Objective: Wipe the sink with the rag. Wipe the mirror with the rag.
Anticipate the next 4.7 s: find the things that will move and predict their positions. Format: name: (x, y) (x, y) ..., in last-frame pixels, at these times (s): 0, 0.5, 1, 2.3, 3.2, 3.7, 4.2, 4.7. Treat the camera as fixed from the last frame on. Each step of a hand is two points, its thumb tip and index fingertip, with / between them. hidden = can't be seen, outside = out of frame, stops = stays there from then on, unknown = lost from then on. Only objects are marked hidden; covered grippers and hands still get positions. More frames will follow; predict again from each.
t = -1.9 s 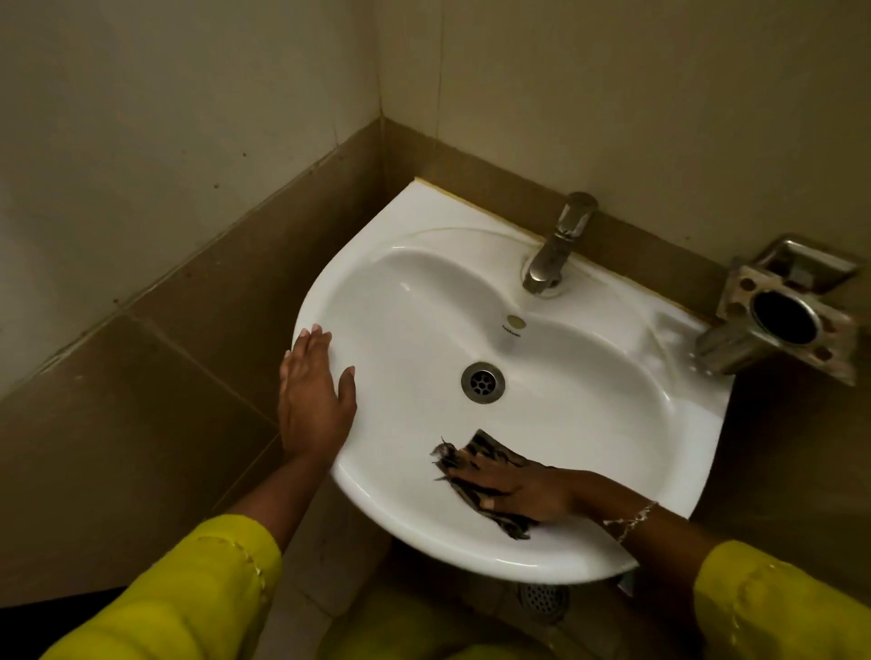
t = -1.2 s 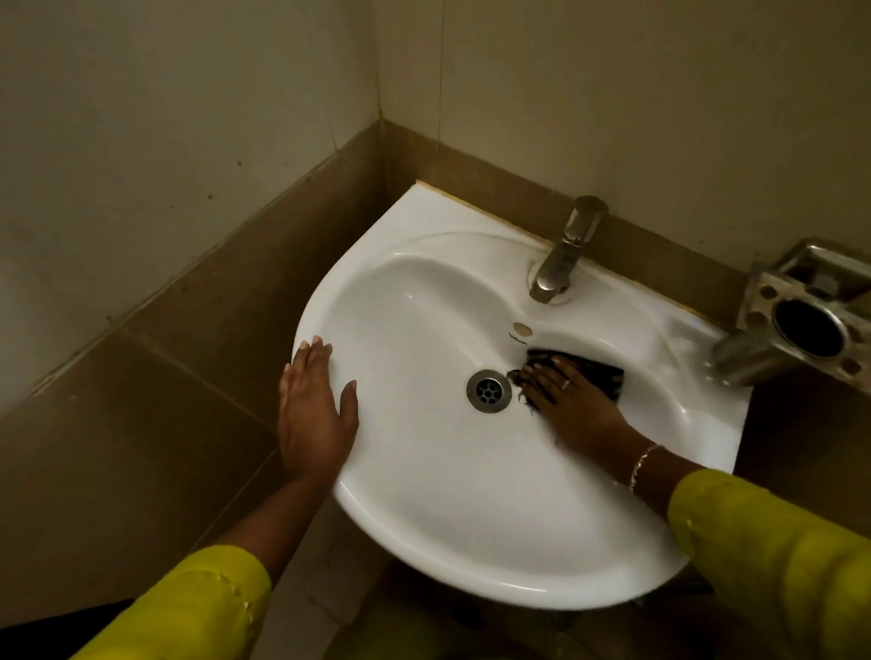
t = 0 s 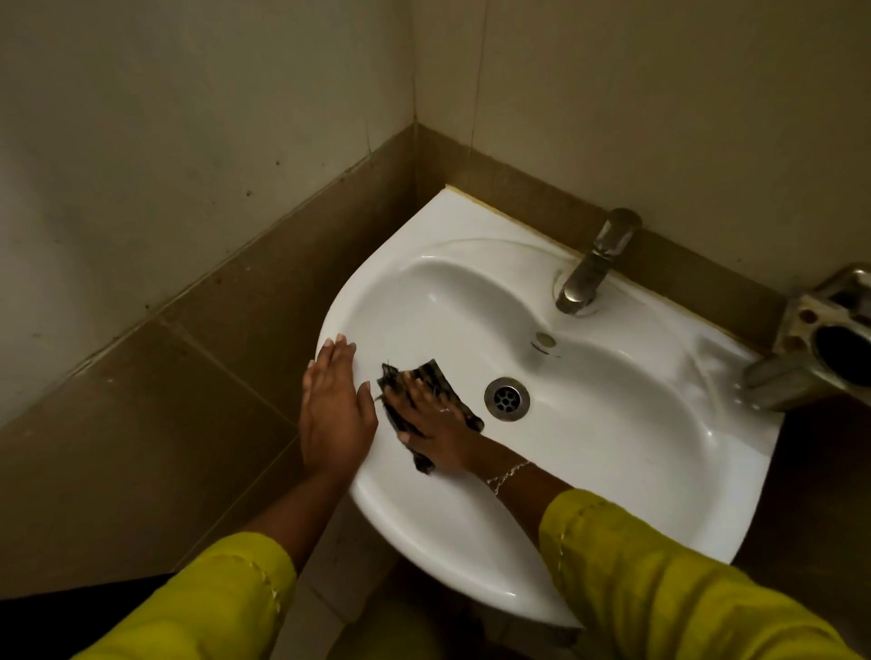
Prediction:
dark checked rag: (425, 411) (519, 479) (592, 421) (462, 428) (574, 470) (455, 468) (473, 398) (640, 60)
left hand: (361, 379)/(348, 339) (360, 382)/(348, 343) (361, 381)/(349, 343) (364, 383)/(349, 342) (361, 383)/(348, 343) (367, 375)/(351, 343) (428, 327)/(409, 276) unknown
right hand: (394, 431)/(389, 381) (489, 497)/(466, 450) (562, 445)/(546, 414) (432, 444)/(422, 402) (553, 485)/(515, 442) (466, 456)/(445, 431) (487, 401)/(474, 368) (705, 15)/outside

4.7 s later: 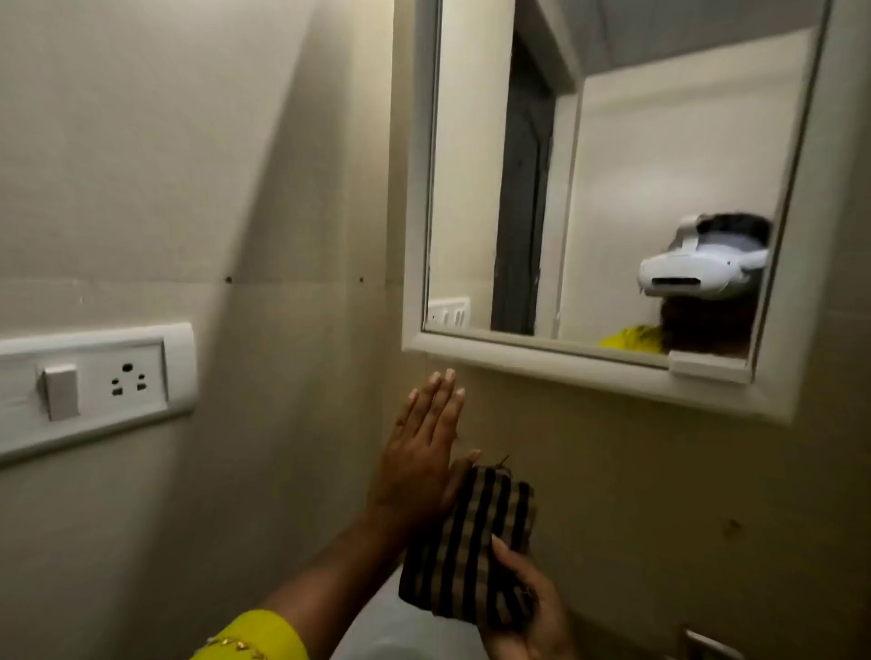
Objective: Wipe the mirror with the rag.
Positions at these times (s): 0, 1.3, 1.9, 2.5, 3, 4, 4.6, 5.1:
dark checked rag: (471, 547) outside outside outside outside outside outside outside
left hand: (480, 439)/(460, 384) (490, 75)/(463, 43) (480, 79)/(451, 34) (459, 84)/(436, 43) (443, 79)/(425, 37) (424, 86)/(424, 130) stops
right hand: (483, 541)/(472, 501) outside outside outside outside outside outside outside

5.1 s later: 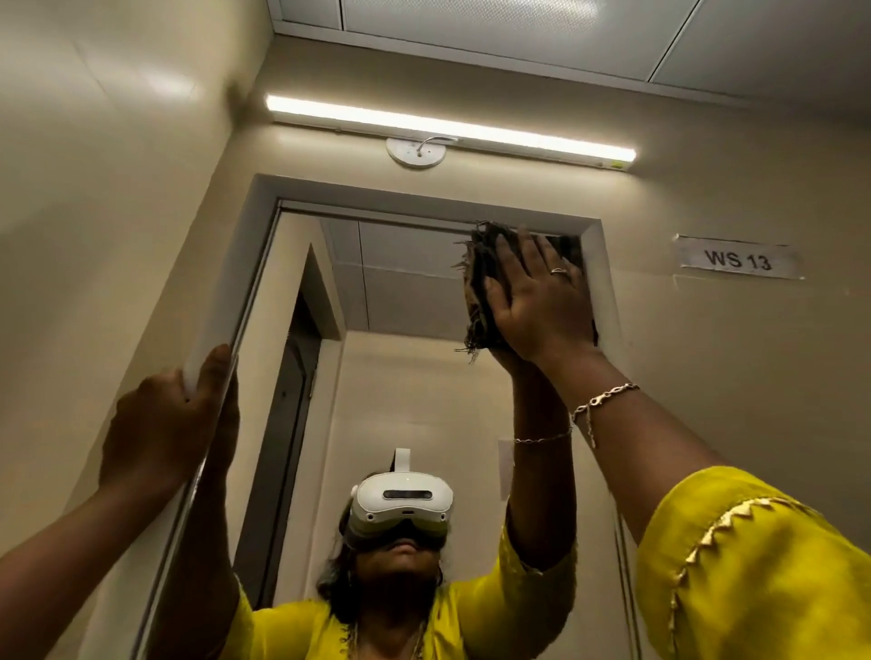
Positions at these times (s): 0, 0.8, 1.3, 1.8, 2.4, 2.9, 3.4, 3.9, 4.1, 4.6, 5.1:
dark checked rag: (533, 288) (431, 310) (323, 286) (326, 306) (508, 326) (556, 340) (373, 342) (294, 335) (303, 350) (434, 366) (572, 373)
left hand: (226, 344)/(202, 399) (200, 362)/(202, 430) (205, 369)/(190, 442) (205, 368)/(192, 441) (211, 366)/(201, 444) (207, 366)/(197, 445) (193, 367)/(198, 447) (176, 365)/(190, 450) (178, 367)/(188, 449) (191, 367)/(189, 451) (196, 368)/(201, 445)
right hand: (490, 277)/(499, 233) (387, 288)/(424, 243) (268, 268)/(303, 220) (272, 299)/(295, 245) (459, 319)/(474, 270) (514, 317)/(542, 275) (320, 321)/(360, 271) (236, 325)/(270, 267) (246, 345)/(273, 283) (384, 360)/(402, 305) (528, 357)/(547, 312)

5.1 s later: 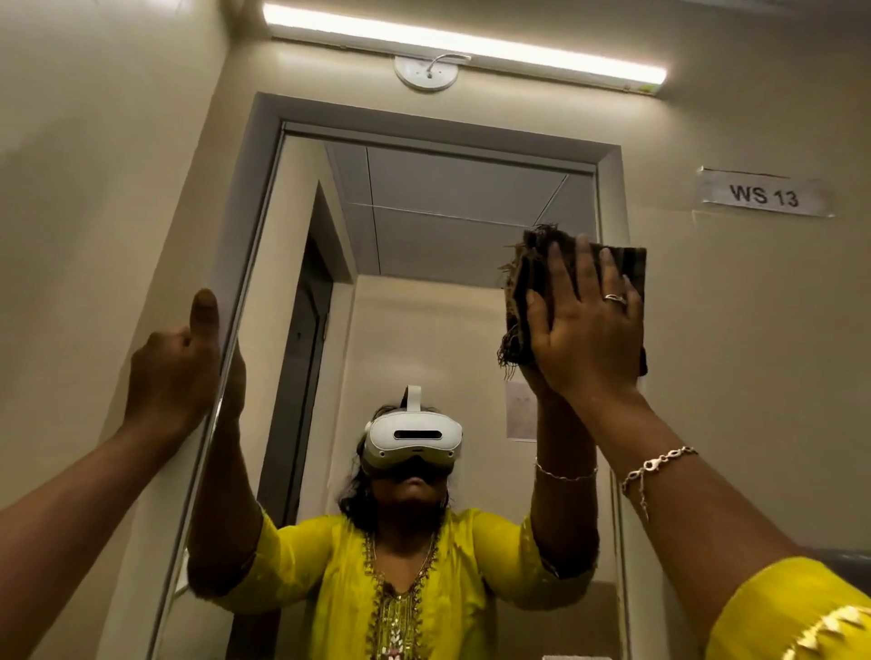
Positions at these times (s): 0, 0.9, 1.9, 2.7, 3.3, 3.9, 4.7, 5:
dark checked rag: (578, 303) (346, 308) (435, 335) (583, 358) (388, 377) (290, 357) (536, 405) (585, 412)
left hand: (213, 290)/(222, 365) (199, 293)/(209, 367) (194, 283)/(220, 366) (203, 295)/(211, 372) (180, 377)/(204, 435) (177, 399)/(195, 461) (185, 393)/(196, 459) (180, 393)/(195, 462)
right hand: (535, 286)/(557, 242) (295, 292)/(340, 252) (383, 332)/(403, 280) (538, 333)/(570, 292) (333, 360)/(378, 311) (232, 360)/(271, 304) (487, 400)/(508, 338) (540, 397)/(569, 343)

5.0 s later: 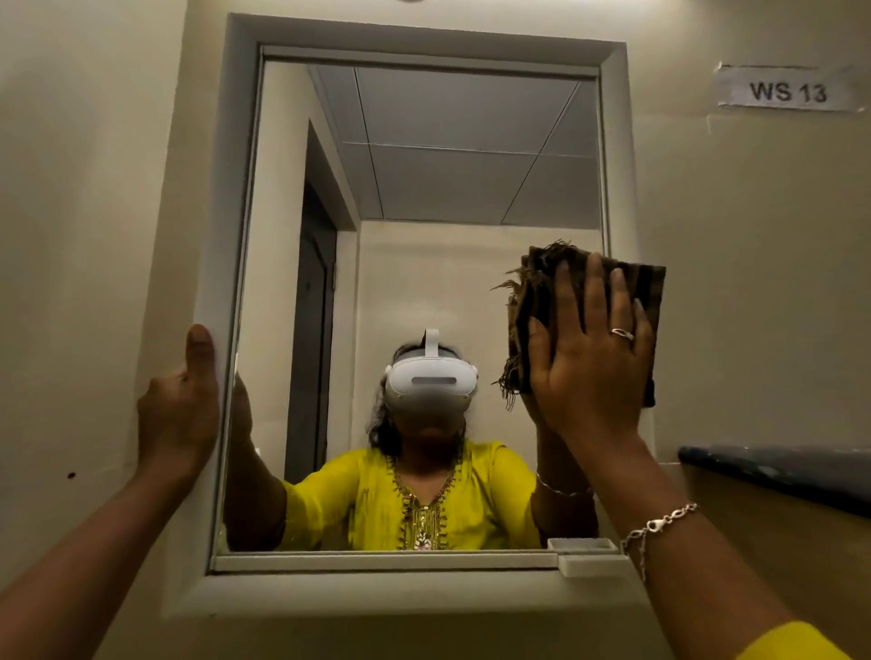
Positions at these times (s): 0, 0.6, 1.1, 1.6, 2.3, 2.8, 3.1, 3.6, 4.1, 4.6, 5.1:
dark checked rag: (585, 327) (417, 376) (290, 366) (420, 398) (567, 428) (434, 441) (345, 435) (286, 435) (289, 480) (290, 516) (385, 525)
left hand: (200, 329)/(225, 395) (198, 333)/(218, 397) (163, 335)/(227, 395) (164, 333)/(212, 399) (166, 331)/(199, 371) (169, 337)/(217, 396) (158, 337)/(194, 376) (130, 327)/(227, 366) (165, 339)/(181, 330) (163, 346)/(179, 339) (169, 344)/(220, 385)
right hand: (541, 315)/(570, 262) (361, 364)/(400, 312) (231, 378)/(253, 311) (377, 418)/(373, 353) (517, 403)/(561, 357) (377, 434)/(418, 375) (286, 441)/(321, 372) (229, 459)/(241, 383) (234, 526)/(227, 449) (267, 576)/(225, 523) (372, 576)/(320, 531)

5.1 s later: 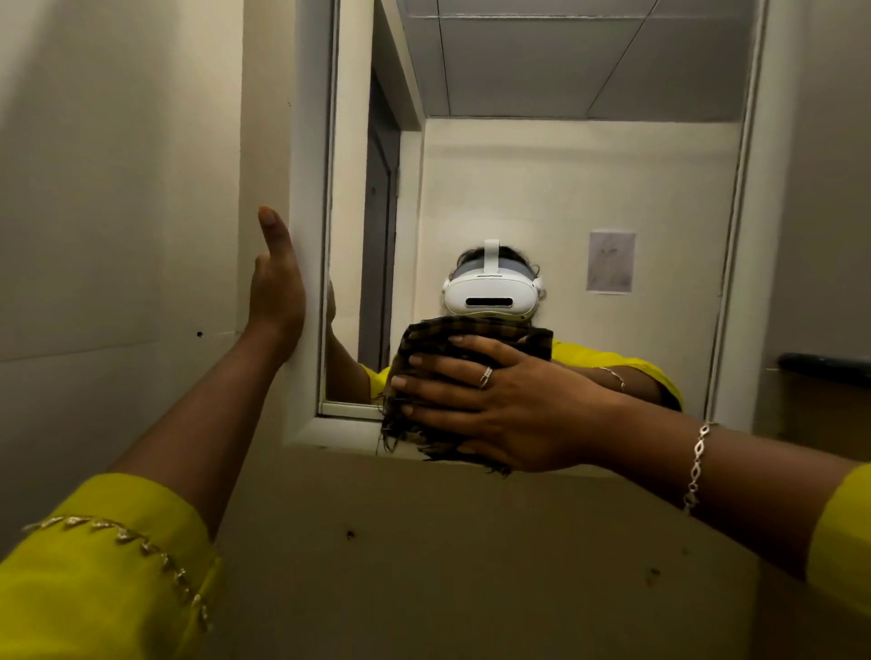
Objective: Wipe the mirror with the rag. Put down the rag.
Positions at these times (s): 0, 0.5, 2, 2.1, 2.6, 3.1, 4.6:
dark checked rag: (467, 392) (574, 392) (776, 385) (781, 364) (844, 434) outside outside
left hand: (269, 211)/(315, 256) (274, 211)/(301, 241) (640, 474)/(610, 381) (642, 474)/(611, 380) (688, 471)/(644, 363) (861, 455)/(803, 413) outside
right hand: (455, 432)/(408, 391) (572, 426)/(514, 398) (758, 402)/(715, 393) (760, 380)/(717, 364) (850, 367)/(811, 357) outside outside

